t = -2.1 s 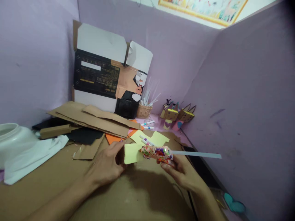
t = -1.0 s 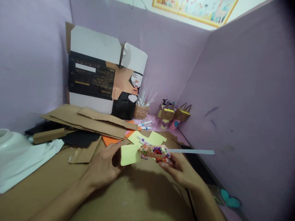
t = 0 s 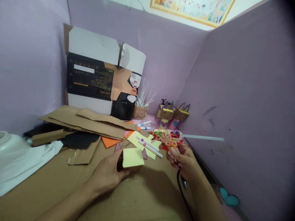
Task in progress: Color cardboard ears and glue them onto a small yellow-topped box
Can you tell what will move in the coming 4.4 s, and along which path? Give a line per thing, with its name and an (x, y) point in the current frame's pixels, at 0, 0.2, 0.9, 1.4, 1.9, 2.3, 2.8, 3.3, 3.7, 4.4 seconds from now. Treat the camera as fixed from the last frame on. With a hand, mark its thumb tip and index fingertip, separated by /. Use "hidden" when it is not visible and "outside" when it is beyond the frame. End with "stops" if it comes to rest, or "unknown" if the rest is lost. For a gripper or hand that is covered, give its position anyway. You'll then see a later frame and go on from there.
purple triangular cardboard ear: (118, 147) (118, 147) (118, 143) (123, 134) (141, 147) (139, 148) (139, 148) (140, 148) stops
left hand: (128, 169)/(131, 148) (118, 168)/(126, 143) (120, 143)/(115, 146) (124, 134)/(123, 135) (139, 145)/(138, 149) (140, 147)/(138, 148) (139, 147)/(137, 148) (140, 147)/(139, 148) (140, 147)/(139, 150) (141, 142)/(137, 144)
right hand: (170, 147)/(162, 147) (170, 144)/(164, 145) (174, 148)/(169, 151) (165, 145)/(161, 146) (168, 142)/(165, 142) (169, 142)/(165, 141) (169, 143)/(165, 142) (168, 143)/(166, 143) (168, 143)/(165, 143) (166, 144)/(162, 143)

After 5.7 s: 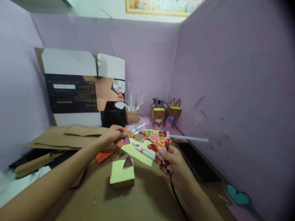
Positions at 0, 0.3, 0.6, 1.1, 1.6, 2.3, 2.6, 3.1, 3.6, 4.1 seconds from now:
floral hot glue gun: (157, 138) (155, 143) (147, 153) (134, 169) (125, 169) (122, 171) (123, 171) (127, 170) (150, 148) (151, 138)
purple triangular cardboard ear: (126, 140) (101, 150) (94, 164) (90, 165) (91, 165) (92, 165) (92, 164) (92, 164) (94, 162) (103, 163)
left hand: (127, 135)/(124, 136) (100, 146)/(97, 141) (96, 160)/(95, 156) (94, 161)/(95, 160) (95, 161)/(97, 160) (94, 161)/(97, 159) (94, 161)/(97, 159) (93, 162)/(97, 159) (93, 162)/(98, 154) (102, 163)/(105, 149)
right hand: (156, 146)/(152, 147) (155, 155)/(150, 154) unknown

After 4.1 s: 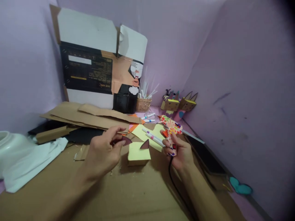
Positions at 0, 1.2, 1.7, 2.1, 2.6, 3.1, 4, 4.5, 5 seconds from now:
floral hot glue gun: (171, 126) (162, 130) (163, 131) (162, 130) (162, 130) (166, 130) (156, 123) stops
purple triangular cardboard ear: (145, 145) (145, 145) (145, 145) (145, 145) (145, 145) (145, 145) (146, 146) (140, 136) (146, 144)
purple triangular cardboard ear: (127, 141) (134, 145) (134, 145) (135, 145) (135, 145) (133, 146) (133, 147) (129, 138) (133, 146)
left hand: (124, 141)/(126, 129) (131, 143)/(133, 129) (131, 145)/(133, 130) (131, 145)/(135, 130) (132, 145)/(136, 132) (130, 155)/(129, 131) (131, 165)/(137, 145) (131, 159)/(134, 141) unknown
right hand: (170, 133)/(167, 134) (158, 137)/(159, 139) (157, 136)/(159, 138) (157, 137)/(159, 139) (157, 137)/(158, 138) (163, 132)/(161, 136) (156, 121)/(155, 122) (158, 119)/(157, 121) (135, 168)/(139, 144)

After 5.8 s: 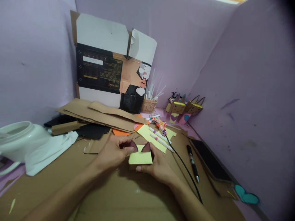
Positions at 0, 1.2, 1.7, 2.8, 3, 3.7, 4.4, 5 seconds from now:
left hand: (133, 149)/(136, 151) (138, 158)/(138, 140) (140, 161)/(142, 144) (136, 146)/(139, 149) (136, 146)/(138, 150) (138, 146)/(138, 151) (137, 147)/(138, 151) (135, 146)/(134, 147)
right hand: (135, 170)/(144, 155) (136, 168)/(142, 151) (153, 148)/(151, 146) (152, 147)/(148, 151) stops

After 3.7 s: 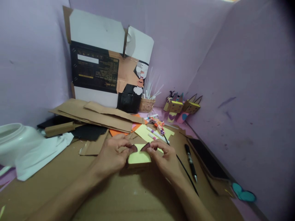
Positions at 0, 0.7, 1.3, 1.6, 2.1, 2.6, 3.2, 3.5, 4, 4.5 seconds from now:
purple triangular cardboard ear: (146, 147) (146, 147) (145, 146) (146, 146) (146, 145) (146, 146) (146, 146) (146, 146) (146, 146) (148, 141)
purple triangular cardboard ear: (134, 149) (134, 148) (134, 148) (135, 147) (135, 147) (135, 147) (134, 147) (135, 147) (134, 148) (136, 140)
left hand: (135, 147)/(135, 151) (134, 147)/(135, 151) (132, 147)/(131, 147) (134, 148)/(134, 149) (134, 147)/(134, 149) (133, 148)/(134, 150) (133, 148)/(135, 150) (132, 147)/(134, 151) (134, 152)/(135, 144) (143, 161)/(146, 142)
right hand: (149, 147)/(146, 151) (149, 148)/(146, 151) (149, 147)/(147, 149) (150, 147)/(149, 148) (150, 147)/(149, 150) (149, 147)/(149, 150) (150, 148)/(148, 150) (150, 148)/(148, 151) (148, 150)/(146, 146) (141, 161)/(141, 143)

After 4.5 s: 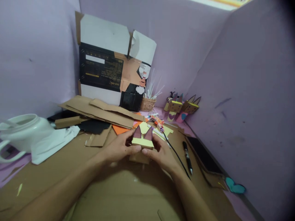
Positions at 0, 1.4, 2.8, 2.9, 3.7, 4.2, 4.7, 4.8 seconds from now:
purple triangular cardboard ear: (148, 134) (145, 141) (148, 143) (148, 144) (150, 148) (149, 131) (148, 138) (148, 138)
purple triangular cardboard ear: (137, 133) (133, 141) (156, 146) (158, 147) (145, 135) (137, 128) (137, 139) (137, 139)
left hand: (143, 150)/(146, 135) (133, 141)/(134, 144) unknown
right hand: (142, 151)/(142, 136) (138, 160)/(140, 145) (154, 144)/(155, 130) (150, 146)/(150, 137) (148, 147)/(146, 150) (163, 136)/(161, 129) (150, 140)/(150, 140) (150, 140)/(149, 141)

